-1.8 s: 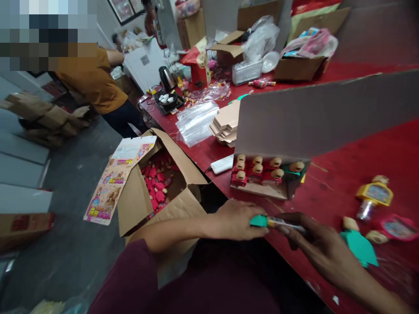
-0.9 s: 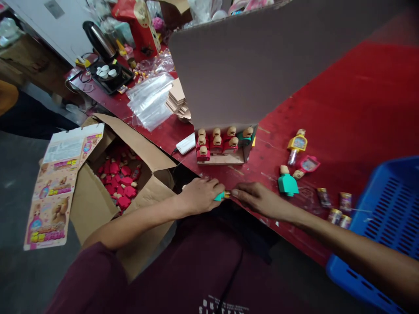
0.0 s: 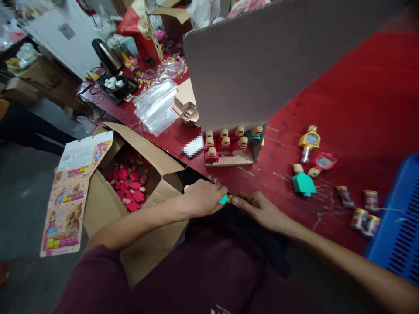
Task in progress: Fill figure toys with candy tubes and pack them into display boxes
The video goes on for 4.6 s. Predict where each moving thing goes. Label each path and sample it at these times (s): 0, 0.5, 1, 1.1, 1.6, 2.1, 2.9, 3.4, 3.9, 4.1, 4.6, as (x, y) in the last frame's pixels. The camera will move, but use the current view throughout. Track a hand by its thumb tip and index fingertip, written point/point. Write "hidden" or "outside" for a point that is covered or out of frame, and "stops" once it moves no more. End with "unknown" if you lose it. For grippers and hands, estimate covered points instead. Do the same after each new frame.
green bear figure toy: (222, 199) (230, 203) (267, 184) (262, 186) (267, 153) (254, 147) (255, 140) stops
green bear figure toy: (303, 182) (303, 182) (303, 182) (303, 182) (303, 182) (303, 182) (303, 182) (306, 180) (300, 175) (283, 175) (256, 201)
candy tube with yellow cap: hidden hidden hidden hidden hidden hidden hidden hidden outside (365, 180) (292, 205)
left hand: (223, 203)/(222, 196) (228, 209)/(230, 197) (271, 201)/(266, 189) (264, 199)/(257, 187) (248, 181)/(248, 165) (240, 189)/(241, 174) (265, 182)/(273, 181) (298, 186)/(315, 184) (309, 180)/(307, 165) (304, 188)/(296, 171) (264, 215)/(275, 197)

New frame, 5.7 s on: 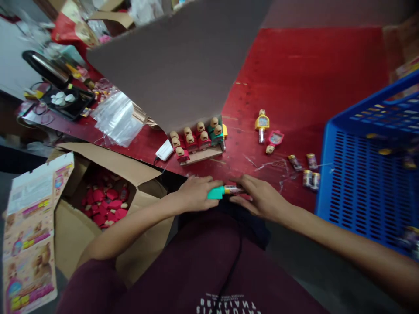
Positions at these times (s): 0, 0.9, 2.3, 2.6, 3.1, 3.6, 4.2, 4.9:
green bear figure toy: (215, 193) (213, 196) (221, 195) (221, 193) (231, 149) (223, 148) (218, 142) (219, 144)
candy tube with yellow cap: (232, 189) (226, 195) hidden hidden hidden hidden hidden hidden
yellow bear figure toy: (262, 122) (262, 122) (262, 122) (262, 122) (262, 122) (262, 122) (262, 122) (255, 130)
left hand: (218, 203)/(224, 184) (212, 204)/(218, 180) (213, 195)/(219, 182) (218, 199)/(214, 186) (213, 174)/(211, 158) (211, 174)/(211, 159) (214, 176)/(213, 160) (211, 174)/(206, 160)
right hand: (232, 195)/(232, 192) (223, 186)/(232, 203) (227, 193)/(220, 194) (223, 197)/(214, 179) (228, 152)/(229, 149) (222, 152)/(223, 150) (213, 146)/(218, 145) (250, 132)/(259, 125)

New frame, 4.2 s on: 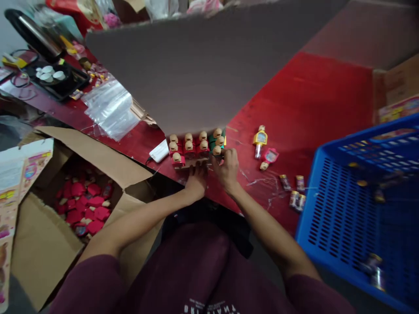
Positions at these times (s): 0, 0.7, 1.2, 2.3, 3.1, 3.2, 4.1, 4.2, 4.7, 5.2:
yellow bear figure toy: (261, 138) (252, 144) (218, 175) (206, 165) (204, 160) (206, 163) (205, 158) (206, 157) (205, 153) (218, 147)
left hand: (207, 185)/(208, 169) (205, 183)/(201, 168) (201, 188)/(201, 171) (200, 187)/(202, 170) (197, 182)/(200, 174) (197, 182)/(200, 173) (202, 185)/(201, 170) (202, 186)/(201, 168) (202, 187)/(202, 168) (202, 188)/(202, 173)
right hand: (212, 157)/(217, 156) (248, 147)/(258, 141) (206, 178)/(224, 171) (194, 169)/(208, 161) (192, 170)/(202, 153) (193, 167)/(206, 154) (231, 164)/(232, 159) (203, 163)/(215, 156) (198, 161)/(209, 153) (203, 155)/(220, 153)

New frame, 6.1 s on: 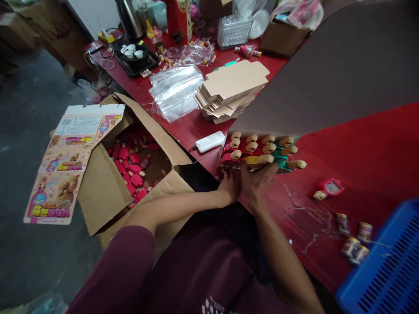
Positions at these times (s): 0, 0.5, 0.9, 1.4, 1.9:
yellow bear figure toy: (257, 160) (253, 158) (246, 158) (244, 154) (244, 154)
right hand: (244, 161)/(262, 162) (241, 160)/(256, 162) (239, 161)/(249, 162) (298, 175)/(292, 171) (284, 153)/(285, 151)

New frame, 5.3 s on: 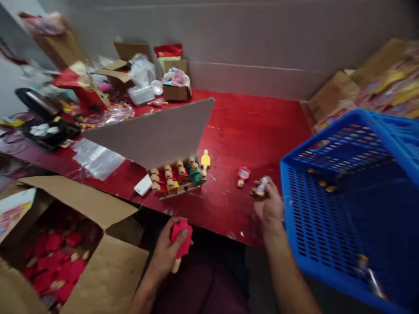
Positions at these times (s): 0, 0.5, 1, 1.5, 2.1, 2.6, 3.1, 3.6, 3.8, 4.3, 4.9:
red bear figure toy: (181, 238) (189, 246) (171, 264) (177, 263) (179, 257) (163, 226) (191, 206) (187, 194) (186, 189) (187, 187) hidden
candy tube with yellow cap: (262, 187) (201, 224) (180, 247) (188, 250) (188, 252) (181, 237) hidden hidden hidden hidden hidden
left hand: (189, 230)/(187, 223) (202, 247)/(196, 235) (184, 266)/(181, 257) (187, 270)/(180, 259) (186, 263)/(180, 252) (167, 232)/(166, 224) (186, 224)/(182, 208) (184, 213)/(181, 202) (184, 213)/(180, 201) (184, 216)/(182, 204) (191, 190)/(188, 180)
right hand: (265, 184)/(263, 179) (202, 226)/(201, 218) (179, 252)/(178, 248) (182, 255)/(190, 254) (184, 255)/(188, 256) (183, 240)/(181, 231) (193, 210)/(194, 204) (189, 195)/(189, 192) (188, 189)/(187, 186) (200, 183)/(203, 178) (198, 186)/(201, 180)

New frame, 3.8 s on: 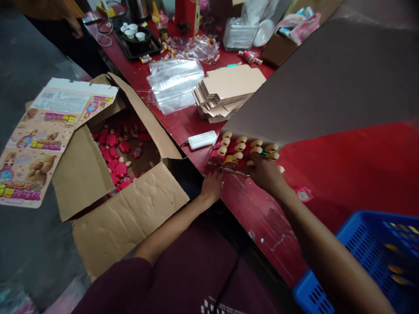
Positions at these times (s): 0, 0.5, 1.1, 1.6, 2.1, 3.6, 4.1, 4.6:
printed cardboard display box: (242, 156) (242, 156) (248, 159) (251, 162) (259, 193) (248, 152) (255, 153) (255, 150)
left hand: (222, 182)/(223, 169) (219, 183)/(222, 172) (255, 169)/(259, 157) (263, 174)/(269, 154) (238, 151)/(226, 151) (234, 173)/(234, 164) unknown
right hand: (248, 166)/(246, 162) (269, 168)/(272, 165) (262, 169)/(267, 165) (275, 173)/(276, 162) (290, 169)/(271, 164) (258, 159)/(267, 142) (260, 161)/(267, 142) (248, 154)/(242, 133)

